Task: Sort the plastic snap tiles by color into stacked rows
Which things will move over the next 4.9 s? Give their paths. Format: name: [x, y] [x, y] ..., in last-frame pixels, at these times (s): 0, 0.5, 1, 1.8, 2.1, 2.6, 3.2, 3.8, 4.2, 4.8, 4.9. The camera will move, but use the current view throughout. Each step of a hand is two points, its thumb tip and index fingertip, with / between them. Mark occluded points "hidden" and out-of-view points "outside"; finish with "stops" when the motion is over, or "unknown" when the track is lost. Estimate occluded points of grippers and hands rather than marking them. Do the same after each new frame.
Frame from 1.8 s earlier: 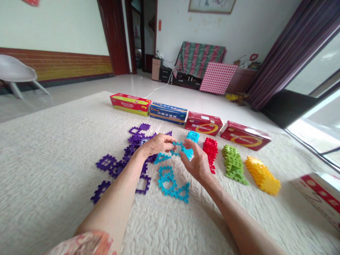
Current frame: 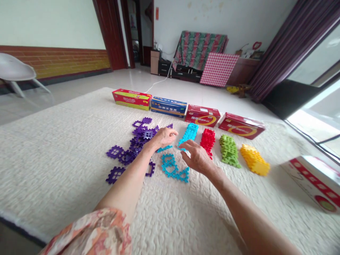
light blue round-hole square tile: [168, 160] [171, 162] [193, 154] [193, 164] [193, 165] [193, 164] [176, 158] [177, 159] [186, 158] stops
light blue square frame tile: [170, 169] [169, 168] [193, 156] [192, 166] [191, 166] [192, 166] [174, 159] stops
light blue triangle tile: [183, 175] [183, 175] [183, 175] [174, 155] [158, 141] [149, 144] stops
left hand: [173, 138]/[178, 136] [166, 149]/[172, 147] [176, 158]/[179, 155] [173, 159]/[176, 155] [159, 150]/[163, 146] [168, 144]/[173, 140] [166, 141]/[172, 138] stops
right hand: [183, 152]/[178, 149] [171, 166]/[167, 155] [190, 159]/[193, 151] [193, 171]/[193, 163] [192, 170]/[191, 164] [192, 171]/[192, 165] [182, 158]/[178, 152] [178, 165]/[177, 156] [187, 154]/[186, 149] [188, 164]/[186, 154] [189, 165]/[186, 156]

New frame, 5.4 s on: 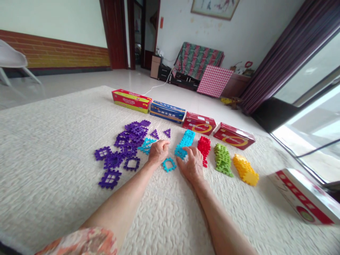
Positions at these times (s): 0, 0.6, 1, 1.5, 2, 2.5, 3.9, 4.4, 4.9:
light blue square frame tile: [169, 165] [169, 165] [169, 164] [180, 154] [180, 155] [181, 154] [181, 154] [181, 154] hidden
light blue triangle tile: [146, 147] [146, 147] [146, 147] [146, 147] [146, 147] [146, 147] [161, 167] [163, 163] [178, 156]
light blue triangle tile: [149, 143] [149, 143] [149, 143] [149, 143] [149, 143] [149, 143] [161, 166] [164, 169] [164, 169]
left hand: [165, 145]/[170, 143] [164, 144]/[169, 142] [164, 143]/[169, 142] [164, 144]/[169, 142] [164, 144]/[169, 142] [163, 143]/[169, 141] [160, 140]/[162, 144] stops
right hand: [180, 155]/[183, 147] [178, 163]/[173, 155] [177, 173]/[165, 162] [178, 159]/[180, 148] [178, 159]/[179, 148] [178, 158]/[174, 153] [164, 175]/[160, 168] [166, 163]/[162, 166] [180, 153]/[178, 153]

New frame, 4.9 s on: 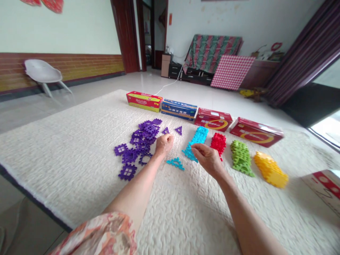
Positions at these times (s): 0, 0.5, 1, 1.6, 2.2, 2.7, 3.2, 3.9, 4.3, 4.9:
light blue triangle tile: [175, 164] [175, 164] [175, 164] [180, 151] [181, 139] [191, 158] [188, 158] stops
left hand: [172, 137]/[174, 141] [173, 137]/[175, 140] [172, 137]/[174, 141] [177, 137]/[177, 141] [182, 142]/[184, 140] [183, 156]/[193, 157] [181, 146]/[187, 145] [187, 155]/[189, 148] [184, 147]/[187, 146] [181, 144]/[186, 143]
right hand: [192, 150]/[189, 150] [191, 152]/[189, 153] [183, 159]/[180, 157] [183, 153]/[181, 153] [203, 143]/[200, 142] [205, 144]/[202, 143] [203, 145]/[199, 143] [202, 146]/[198, 143] [199, 147]/[196, 145] [192, 153]/[188, 151]

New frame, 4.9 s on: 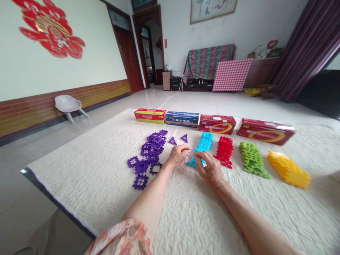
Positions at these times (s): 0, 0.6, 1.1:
pile of purple snap tiles: [150, 152] [150, 154] [163, 146]
left hand: [188, 151]/[192, 150] [139, 152]/[137, 148] [154, 144]/[155, 143]
right hand: [198, 158]/[194, 157] [147, 195]/[151, 166] [161, 172]/[162, 158]

